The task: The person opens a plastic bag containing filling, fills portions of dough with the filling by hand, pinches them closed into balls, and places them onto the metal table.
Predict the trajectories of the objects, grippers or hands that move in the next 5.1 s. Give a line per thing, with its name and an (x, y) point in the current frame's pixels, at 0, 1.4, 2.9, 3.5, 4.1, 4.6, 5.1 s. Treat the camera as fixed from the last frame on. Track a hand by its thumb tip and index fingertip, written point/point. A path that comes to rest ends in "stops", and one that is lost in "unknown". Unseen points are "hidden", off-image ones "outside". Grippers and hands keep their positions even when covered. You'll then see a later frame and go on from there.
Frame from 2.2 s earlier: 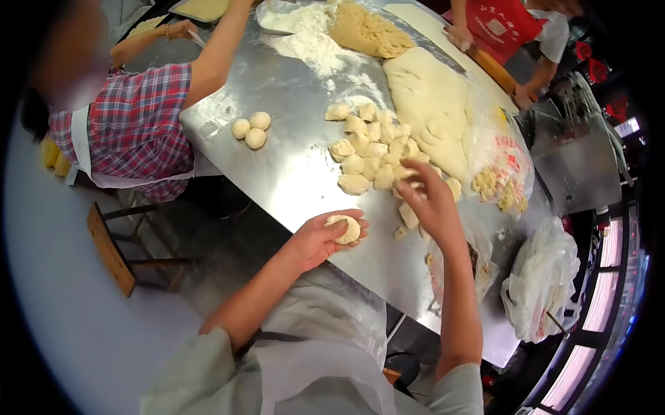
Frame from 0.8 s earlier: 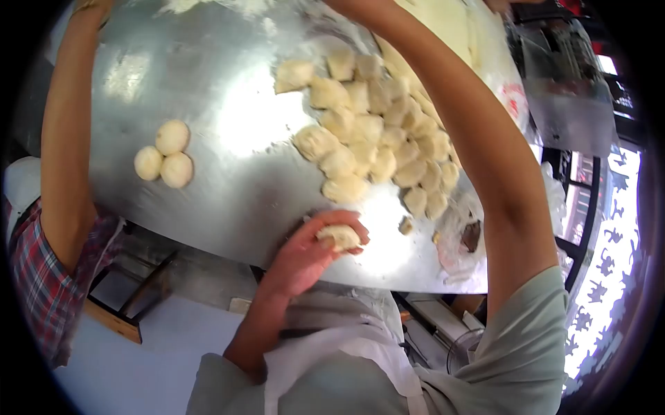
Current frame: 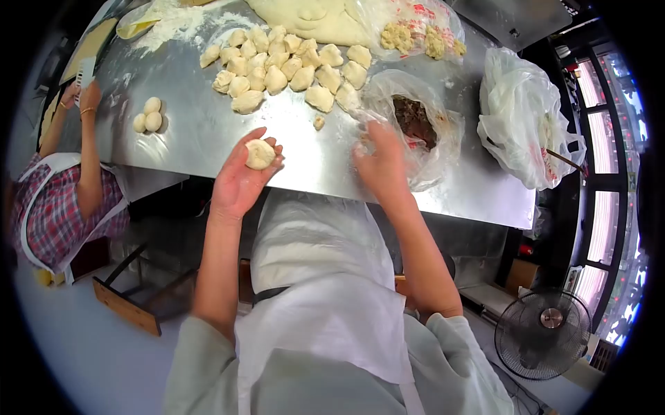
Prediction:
round dough piece: (259, 155) (386, 121) (396, 101) (376, 107) (343, 135) (351, 142) (348, 150)
lump of dark filling: hidden hidden (414, 101) (402, 106) (344, 133) (354, 141) (349, 150)
left hand: (243, 147)/(262, 130) (393, 132)/(388, 113) (394, 106)/(396, 93) (380, 110)/(382, 98) (339, 126)/(349, 118) (344, 136)/(356, 123) (339, 142)/(352, 128)
right hand: (363, 144)/(364, 126) (403, 123)/(404, 107) (406, 108)/(409, 100) (411, 110)/(411, 94) (372, 145)/(388, 113) (361, 153)/(370, 150) (364, 166)/(376, 164)

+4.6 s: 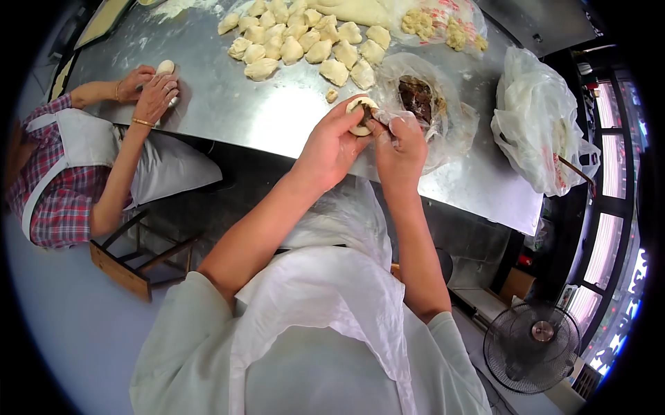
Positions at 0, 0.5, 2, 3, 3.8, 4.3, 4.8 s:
round dough piece: (362, 115) (358, 123) (351, 124) (362, 132) (355, 134) (343, 141) (344, 132)
lump of dark filling: (365, 114) (359, 123) (349, 121) (363, 129) (352, 134) (345, 138) hidden
left hand: (355, 108)/(369, 97) (349, 114)/(364, 102) (355, 123)/(360, 107) (369, 129)/(375, 126) (360, 124)/(370, 133) (328, 124)/(350, 129) (339, 125)/(350, 128)
right hand: (371, 127)/(381, 124) (373, 141)/(385, 140) (424, 106)/(425, 99) (349, 150)/(364, 117) (340, 148)/(357, 123) (323, 148)/(339, 99) (326, 141)/(336, 118)

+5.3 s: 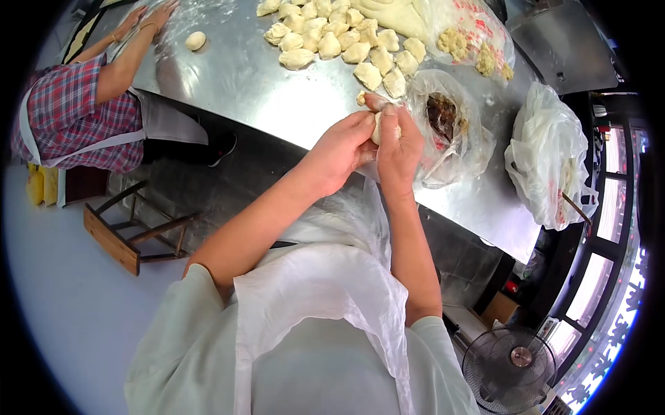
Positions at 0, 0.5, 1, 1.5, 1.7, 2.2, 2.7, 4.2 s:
round dough piece: (384, 128) (390, 132) (385, 132) (383, 139) (374, 138) (376, 143) (377, 147) (208, 44)
left hand: (367, 111)/(388, 122) (369, 116)/(390, 129) (358, 109)/(384, 129) (360, 115)/(384, 138) (351, 113)/(380, 137) (360, 121)/(386, 148) (371, 127)/(394, 136) (268, 92)/(260, 69)
right hand: (389, 107)/(375, 97) (388, 111)/(377, 109) (376, 106)/(361, 106) (372, 114)/(356, 112) (381, 113)/(360, 107) (387, 123)/(367, 116) (398, 126)/(382, 117) (387, 120)/(392, 112)

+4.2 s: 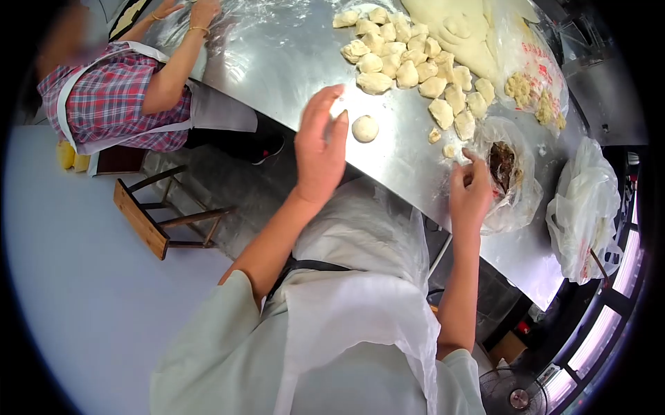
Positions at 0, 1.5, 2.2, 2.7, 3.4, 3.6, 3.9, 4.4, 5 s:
pale dough piece: (374, 83) (377, 102) (391, 135) (395, 151) (400, 176) (418, 181) (461, 164) (496, 138) (494, 154)
left hand: (352, 121)/(346, 94) (351, 108)/(349, 94) (358, 150)/(355, 125) (331, 149)/(339, 139) (398, 151)/(412, 157) (425, 164)/(436, 169) (468, 148)/(474, 149) (508, 146)/(505, 132) (500, 161)/(501, 148)
right hand: (456, 166)/(462, 158) (370, 110)/(381, 99) (391, 143)/(394, 121) (369, 102)/(382, 104) (400, 175)/(405, 160) (483, 182)/(490, 168) (501, 175)/(505, 154) (495, 165)/(501, 156) (498, 178)/(505, 165)

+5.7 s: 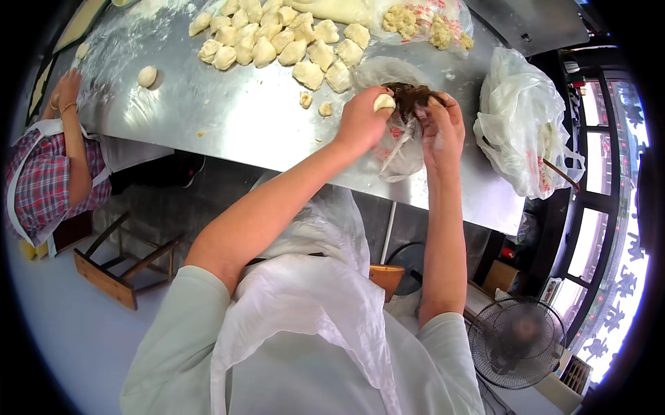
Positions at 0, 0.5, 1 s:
pale dough piece: (383, 104) (380, 110) (354, 112)
lump of dark filling: (418, 99) (403, 103) (378, 112)
left hand: (389, 110)/(389, 94) (383, 101)/(391, 90) (370, 117)/(368, 97)
right hand: (432, 101)/(437, 95) (419, 107)/(418, 94) (382, 123)/(386, 106)

